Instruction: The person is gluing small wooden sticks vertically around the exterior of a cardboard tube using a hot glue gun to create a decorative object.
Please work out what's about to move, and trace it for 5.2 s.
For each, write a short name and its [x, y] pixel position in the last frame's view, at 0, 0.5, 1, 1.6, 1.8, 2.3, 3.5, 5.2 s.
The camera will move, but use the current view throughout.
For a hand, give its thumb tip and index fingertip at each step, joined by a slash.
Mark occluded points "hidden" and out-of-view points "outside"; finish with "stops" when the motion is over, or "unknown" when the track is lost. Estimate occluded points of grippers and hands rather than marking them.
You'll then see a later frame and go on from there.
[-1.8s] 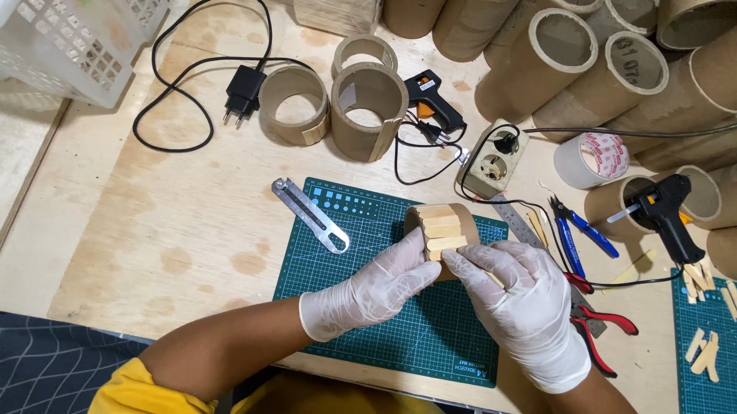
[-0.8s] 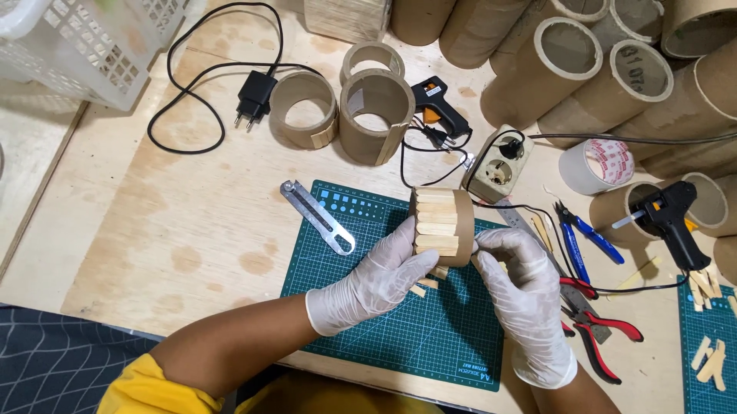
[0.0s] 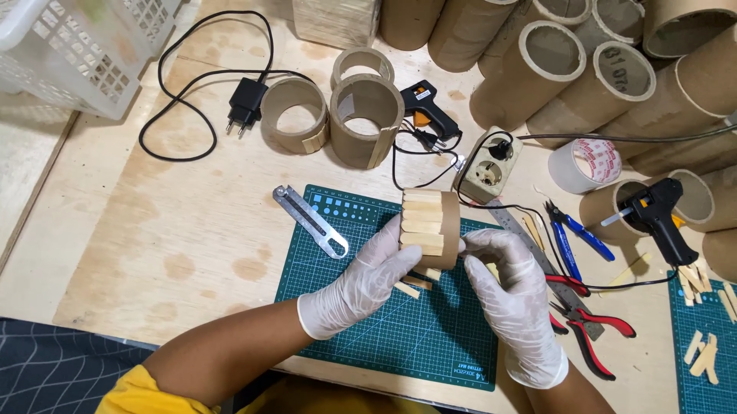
short cardboard tube clad with wooden sticks: [431, 228] [429, 220] [374, 211] stops
large black hot glue gun: [661, 217] [661, 217] [661, 217] [652, 201] [650, 202] outside [573, 286] [514, 292]
small flat wooden stick: [407, 289] [407, 289] [407, 289] [426, 284] [433, 282] [452, 277] [472, 260] [462, 242]
left hand: [419, 249]/[432, 209] [419, 248]/[436, 204] [385, 251]/[379, 233] [390, 282]/[399, 289] [391, 279]/[399, 286] [443, 277]/[457, 263] [456, 264]/[454, 265] [441, 254]/[436, 251]
right hand: [469, 260]/[469, 241] [494, 250]/[492, 236] [504, 267]/[499, 244] [649, 216]/[670, 197] [643, 221]/[656, 211] outside [522, 280]/[519, 237] [530, 282]/[475, 281]

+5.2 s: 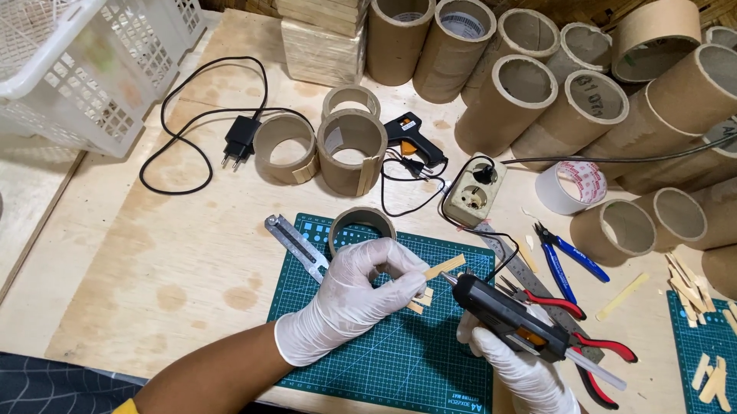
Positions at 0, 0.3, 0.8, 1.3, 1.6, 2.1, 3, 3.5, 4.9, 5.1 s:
short cardboard tube clad with wooden sticks: [362, 232] [362, 232] [362, 232] [362, 232] [362, 232] [362, 232] [362, 232] [362, 232] [408, 256] [407, 255]
large black hot glue gun: [509, 317] [512, 319] [515, 318] [514, 318] [515, 320] [512, 317] [641, 232] stops
small flat wooden stick: [444, 267] [444, 269] [443, 269] [444, 267] [444, 267] [440, 266] [455, 292] [465, 312] [416, 276] [414, 278]
left hand: [425, 279]/[420, 277] [425, 283]/[420, 280] [424, 282]/[421, 282] [424, 281]/[420, 280] [424, 281]/[420, 280] [424, 282]/[420, 282] [438, 294]/[428, 304] [448, 312]/[443, 318] [419, 292]/[415, 245] [417, 292]/[413, 242]
right hand: [525, 306]/[470, 306] [527, 309]/[483, 303] [517, 308]/[486, 300] [521, 308]/[486, 301] [526, 306]/[493, 299] [486, 326]/[492, 302] [549, 269]/[556, 252] [482, 317]/[494, 316] [436, 276]/[435, 277] [434, 277]/[432, 274]

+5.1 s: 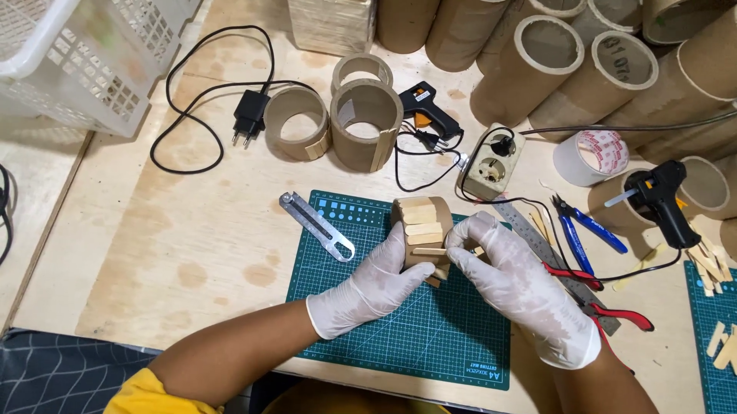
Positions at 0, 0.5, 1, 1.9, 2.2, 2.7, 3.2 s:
right hand: [450, 251]/[448, 247] [450, 244]/[449, 244] [456, 246]/[452, 239] [447, 244]/[449, 237] [442, 248]/[444, 232] [442, 254]/[435, 237] [440, 254]/[427, 245]

